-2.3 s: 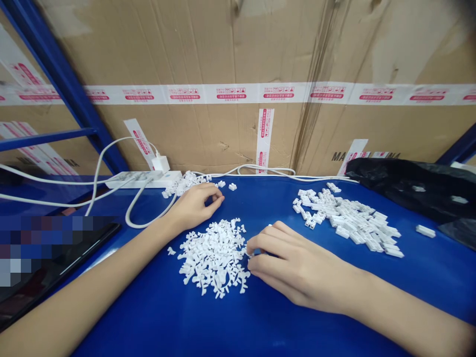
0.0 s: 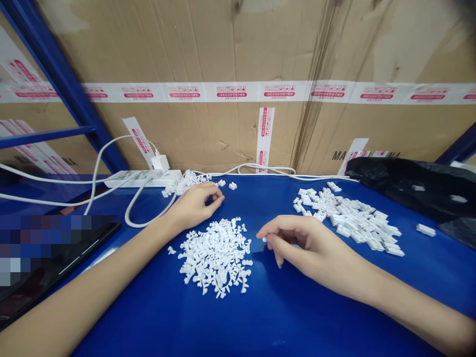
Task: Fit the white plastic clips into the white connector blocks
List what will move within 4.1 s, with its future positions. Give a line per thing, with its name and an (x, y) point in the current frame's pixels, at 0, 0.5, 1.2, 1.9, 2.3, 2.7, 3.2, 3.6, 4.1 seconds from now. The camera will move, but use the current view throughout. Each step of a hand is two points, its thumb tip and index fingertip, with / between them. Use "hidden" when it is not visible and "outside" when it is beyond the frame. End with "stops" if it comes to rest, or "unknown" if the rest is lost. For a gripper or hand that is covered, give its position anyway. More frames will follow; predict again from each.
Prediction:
small white plastic clip: (264, 240) (271, 222) (272, 226) (272, 225) hidden hidden hidden hidden hidden
right hand: (267, 240)/(256, 243) (272, 222)/(270, 227) (274, 230)/(273, 238) (280, 230)/(273, 237) (280, 227)/(272, 235) (278, 226)/(270, 236) (278, 225)/(270, 235) (278, 228)/(270, 235) (282, 230)/(271, 230)

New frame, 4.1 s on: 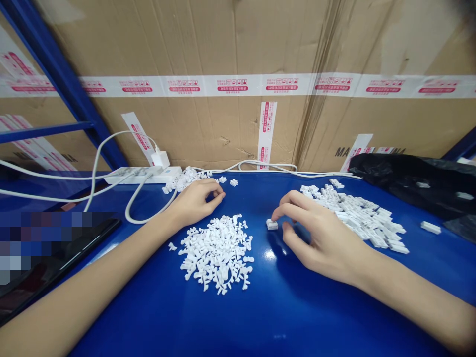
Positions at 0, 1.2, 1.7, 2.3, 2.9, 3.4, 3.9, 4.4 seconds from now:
white connector block: (272, 225) (272, 225) (210, 187) hidden hidden hidden hidden hidden
white connector block: hidden hidden (299, 200) (275, 225) (271, 242) (271, 243) stops
small white plastic clip: hidden hidden hidden hidden hidden hidden (251, 249) (267, 223)
left hand: (225, 194)/(222, 200) (222, 190)/(223, 192) (210, 187)/(216, 187) (214, 190)/(217, 193) (214, 190)/(217, 194) (218, 190)/(221, 193) (240, 198)/(244, 201) (247, 203)/(251, 207)
right hand: (284, 227)/(273, 226) (282, 222)/(269, 216) (300, 203)/(296, 200) (278, 224)/(267, 224) (271, 229)/(269, 241) (260, 248)/(250, 248) (256, 249)/(256, 255) (274, 224)/(266, 227)

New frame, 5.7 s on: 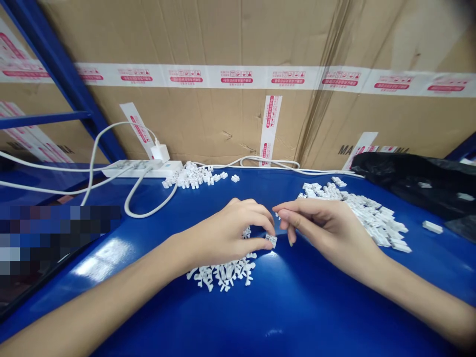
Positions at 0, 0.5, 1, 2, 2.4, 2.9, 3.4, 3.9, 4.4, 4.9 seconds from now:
white connector block: (271, 241) (264, 232) stops
small white plastic clip: (277, 215) (269, 215) (267, 215) (265, 222) (265, 225) hidden hidden hidden hidden hidden
left hand: (275, 248)/(280, 244) (272, 224)/(274, 221) (266, 217)/(272, 223) (263, 223)/(267, 228) (262, 225)/(265, 233) (260, 228)/(265, 233) (253, 217)/(263, 223) (253, 214)/(254, 218) (256, 221)/(253, 227) (255, 217)/(253, 223)
right hand: (283, 215)/(275, 223) (272, 216)/(272, 229) (271, 218)/(268, 221) (271, 223)/(268, 233) (271, 228)/(267, 236) (278, 226)/(271, 227) (278, 234)/(266, 228) (272, 237)/(267, 232) (270, 238)/(265, 237) (268, 235)/(263, 229)

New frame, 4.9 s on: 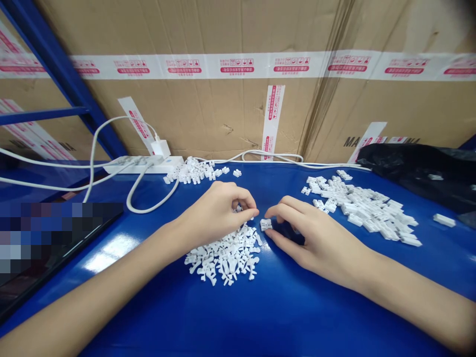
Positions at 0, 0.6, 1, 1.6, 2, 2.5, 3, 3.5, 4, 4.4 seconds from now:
small white plastic clip: hidden (268, 214) (270, 213) (272, 215) (268, 222) (267, 224) hidden hidden hidden hidden
left hand: (258, 211)/(256, 217) (276, 207)/(270, 212) (276, 207)/(272, 211) (273, 215)/(274, 223) (265, 223)/(269, 230) (265, 227)/(266, 232) (266, 227)/(267, 232) (255, 202)/(266, 204) (257, 205)/(267, 209) (265, 225)/(277, 209)
right hand: (272, 229)/(266, 224) (279, 219)/(270, 219) (280, 218)/(273, 222) (279, 220)/(274, 227) (275, 222)/(270, 229) (272, 224)/(267, 232) (276, 227)/(272, 237) (277, 238)/(266, 231) (275, 235)/(265, 228) (287, 217)/(278, 215)

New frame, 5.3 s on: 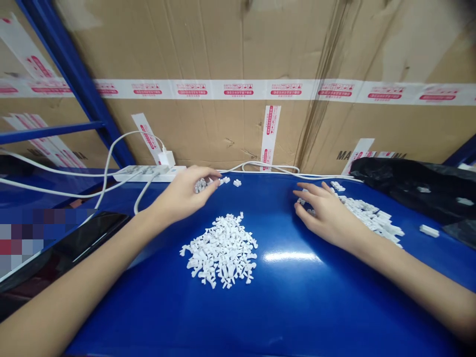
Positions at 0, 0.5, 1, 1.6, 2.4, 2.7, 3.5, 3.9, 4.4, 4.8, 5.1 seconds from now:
white connector block: hidden hidden (274, 225) (273, 239) stops
small white plastic clip: hidden hidden hidden hidden (271, 219) (272, 217) (271, 220) (269, 224) (277, 237) stops
left hand: (223, 184)/(224, 181) (248, 218)/(249, 211) (248, 219)/(247, 225) (258, 213)/(259, 218) (275, 222)/(273, 224) (274, 224)/(275, 226) (275, 220)/(271, 218) (272, 224)/(262, 207) (270, 219)/(265, 211) (266, 221)/(266, 215) (269, 241)/(278, 226)
right hand: (296, 204)/(291, 197) (298, 207)/(292, 212) (273, 229)/(265, 225) (271, 233)/(268, 226) (278, 224)/(271, 226) (275, 226)/(268, 218) (273, 232)/(268, 219) (273, 233)/(264, 223) (278, 243)/(277, 244) stops

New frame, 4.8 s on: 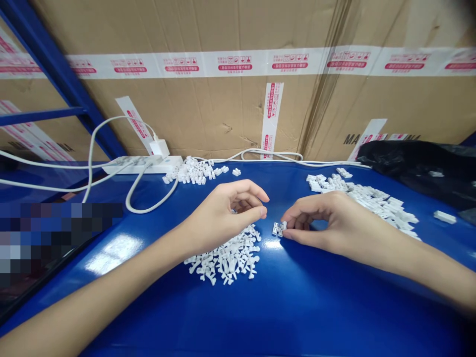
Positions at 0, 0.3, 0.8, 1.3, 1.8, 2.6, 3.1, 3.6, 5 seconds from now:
white connector block: (277, 230) (277, 229) (272, 227) (270, 225) (270, 219) (271, 219) (271, 216) (250, 189) (265, 205)
small white plastic clip: (283, 226) (283, 227) (278, 226) (278, 225) (277, 221) (276, 219) (276, 216) hidden hidden
left hand: (269, 211)/(269, 204) (272, 233)/(282, 217) (270, 234)/(285, 212) (268, 230)/(285, 216) (272, 227)/(283, 207) (269, 222)/(284, 222) (269, 220)/(287, 218) (251, 193)/(259, 186) (262, 210)/(270, 203)
right hand: (286, 233)/(284, 234) (286, 234)/(284, 234) (281, 231)/(278, 233) (285, 232)/(283, 236) (279, 227)/(276, 230) (283, 222)/(276, 228) (283, 221)/(278, 223) (268, 237)/(255, 229) (280, 208)/(271, 210)

